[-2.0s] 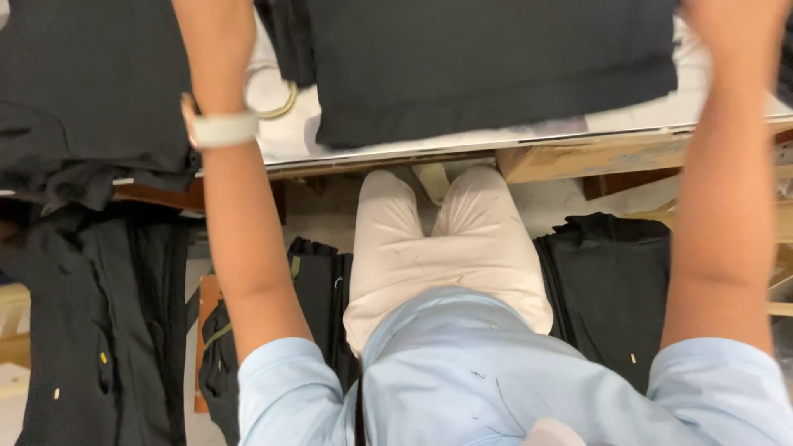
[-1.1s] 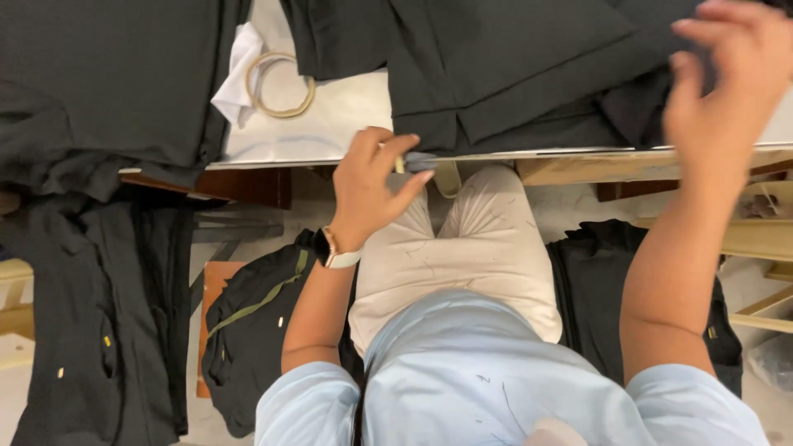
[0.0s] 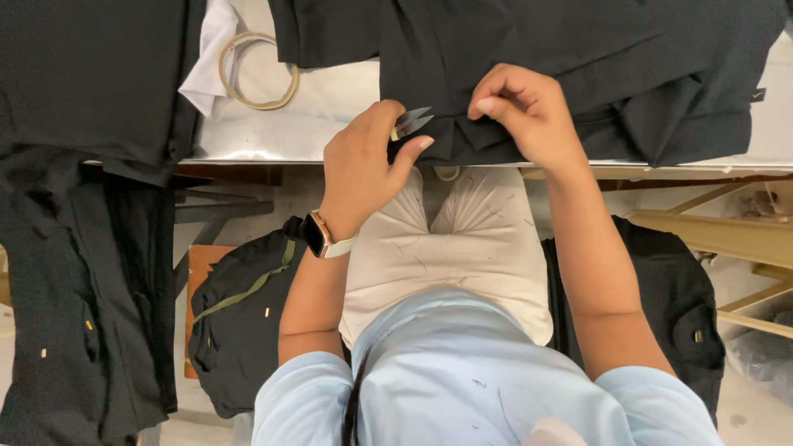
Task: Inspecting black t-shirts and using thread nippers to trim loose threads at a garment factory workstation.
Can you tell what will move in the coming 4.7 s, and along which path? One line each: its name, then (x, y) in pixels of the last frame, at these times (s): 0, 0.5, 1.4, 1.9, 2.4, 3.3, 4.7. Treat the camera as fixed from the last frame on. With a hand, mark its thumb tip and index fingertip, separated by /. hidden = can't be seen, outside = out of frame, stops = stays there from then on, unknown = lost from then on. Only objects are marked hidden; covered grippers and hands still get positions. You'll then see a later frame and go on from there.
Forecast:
black t-shirt: (545, 62) (555, 54) (545, 27) (552, 57) (563, 48) (555, 53) (559, 56)
thread nippers: (408, 124) (399, 124) (361, 91) (377, 84) (412, 93) (440, 88) (409, 87)
left hand: (424, 136)/(400, 123) (416, 144)/(390, 130) (385, 97)/(365, 103) (383, 94)/(369, 98) (407, 101)/(398, 97) (445, 98)/(415, 102) (426, 96)/(394, 98)
right hand: (479, 98)/(477, 111) (470, 153)/(481, 122) (487, 69)/(491, 70) (462, 119)/(448, 109) (464, 84)/(451, 93) (466, 72)/(462, 80) (474, 66)/(471, 79)

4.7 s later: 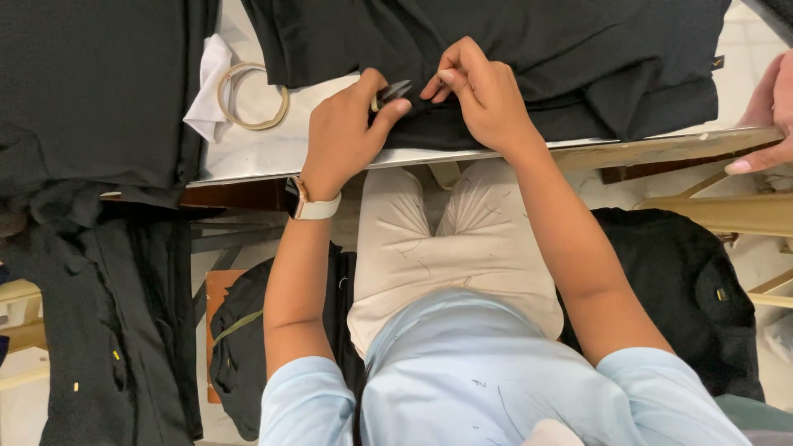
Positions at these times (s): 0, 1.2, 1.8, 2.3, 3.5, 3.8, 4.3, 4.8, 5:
black t-shirt: (520, 50) (524, 53) (521, 49) (518, 49) (514, 54) (499, 12) (528, 57) (506, 60) (499, 60)
thread nippers: (389, 94) (383, 95) (402, 109) (399, 106) (374, 103) (347, 90) (379, 100) (340, 112) (332, 118)
left hand: (405, 100)/(378, 107) (404, 120)/(377, 103) (411, 115)/(386, 116) (408, 110)/(390, 109) (393, 107)/(369, 106) (367, 90)/(347, 67) (405, 123)/(372, 104) (369, 110)/(344, 115) (365, 113)/(340, 119)
right hand: (445, 68)/(444, 80) (442, 85)/(454, 98) (438, 87)/(434, 101) (438, 93)/(432, 104) (531, 144)/(502, 160) (347, 111)/(283, 74) (388, 78)/(391, 65) (461, 64)/(462, 68) (470, 69)/(470, 78)

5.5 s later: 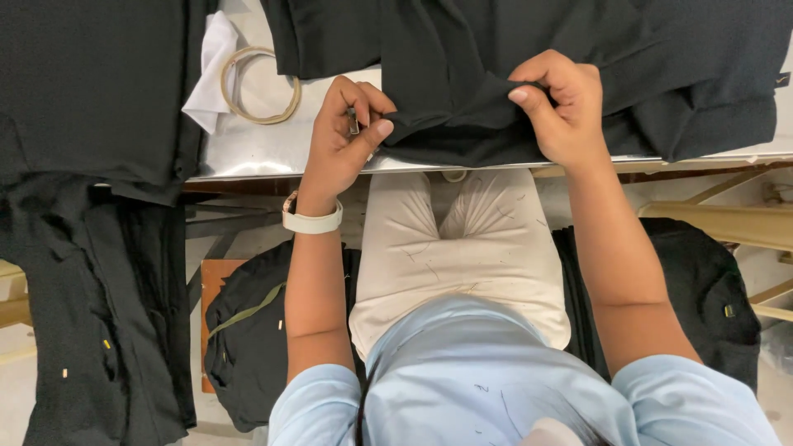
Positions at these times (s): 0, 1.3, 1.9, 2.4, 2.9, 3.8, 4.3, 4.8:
black t-shirt: (558, 59) (497, 64) (507, 85) (514, 91) (510, 75) (505, 65) (468, 72) (467, 75)
thread nippers: (353, 124) (263, 176) (263, 190) (287, 200) (297, 207) (269, 126) (230, 105) (230, 109)
left hand: (388, 118)/(363, 121) (281, 161)/(276, 159) (273, 162)/(280, 172) (289, 187)/(308, 186) (289, 200)/(309, 193) (288, 100)/(284, 98) (262, 88)/(244, 78) (261, 87)/(245, 81)
right hand: (515, 83)/(515, 92) (727, 150)/(752, 153) (768, 140)/(737, 136) (549, 187)/(532, 177) (608, 238)/(577, 238) (788, 57)/(749, 56) (737, 79)/outside (752, 76)/(778, 64)

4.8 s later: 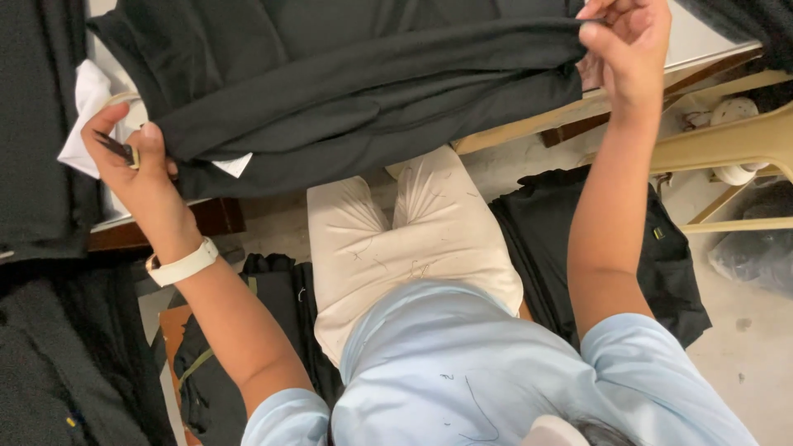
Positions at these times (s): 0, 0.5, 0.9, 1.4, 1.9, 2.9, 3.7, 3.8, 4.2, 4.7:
black t-shirt: (359, 74) (398, 79) (364, 73) (363, 60) (359, 64) (350, 69) (392, 83) (399, 84) (359, 96) (365, 91)
thread nippers: (118, 149) (82, 222) (467, 89) (528, 59) (542, 84) (533, 81) (105, 142) (97, 152) stops
left hand: (146, 122)/(130, 120) (58, 217)/(68, 183) (441, 86)/(495, 76) (512, 44)/(552, 22) (521, 49)/(580, 40) (520, 53)/(524, 58) (94, 133)/(65, 134) (113, 185)/(112, 179) (203, 196)/(192, 179) (181, 234)/(172, 228)
right hand: (585, 23)/(600, 8) (608, 115)/(614, 97) (595, 98)/(577, 108) (552, 134)/(578, 165) (539, 116)/(559, 148) (558, 132)/(568, 159) (582, 91)/(579, 76) (586, 87)/(581, 79) (485, 102)/(495, 73) (458, 94)/(461, 81)

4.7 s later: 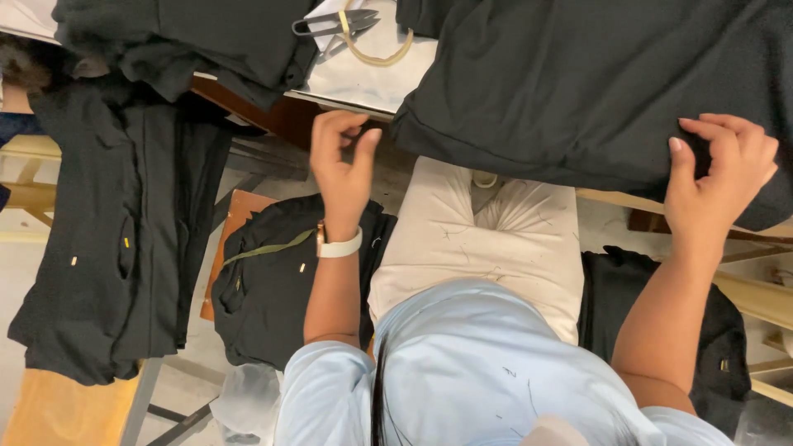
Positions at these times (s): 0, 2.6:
black t-shirt: (595, 87) (692, 59)
left hand: (373, 129)/(368, 120) (427, 85)/(420, 65)
right hand: (679, 134)/(685, 123) outside

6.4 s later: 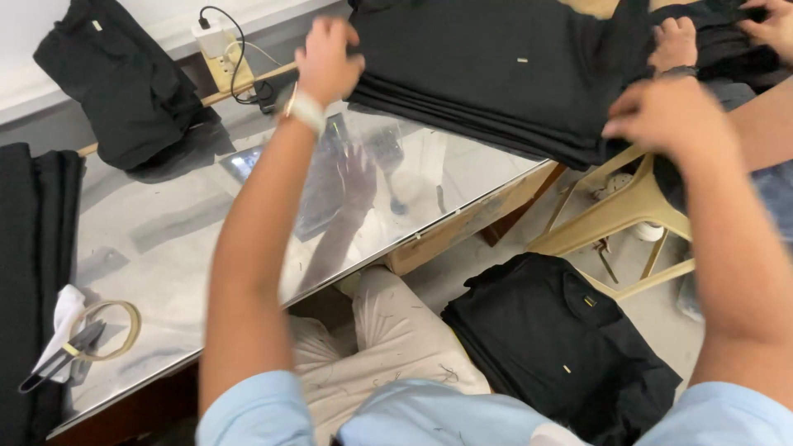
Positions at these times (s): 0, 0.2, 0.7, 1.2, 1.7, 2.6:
left hand: (359, 62)/(355, 46) (335, 311)/(340, 306) outside outside (384, 355)/(386, 356) (300, 368)/(307, 378)
right hand: (617, 118)/(618, 105) (516, 282)/(515, 275) (407, 407)/(386, 398) (413, 415)/(387, 400) (403, 415)/(390, 389) (419, 425)/(412, 418)

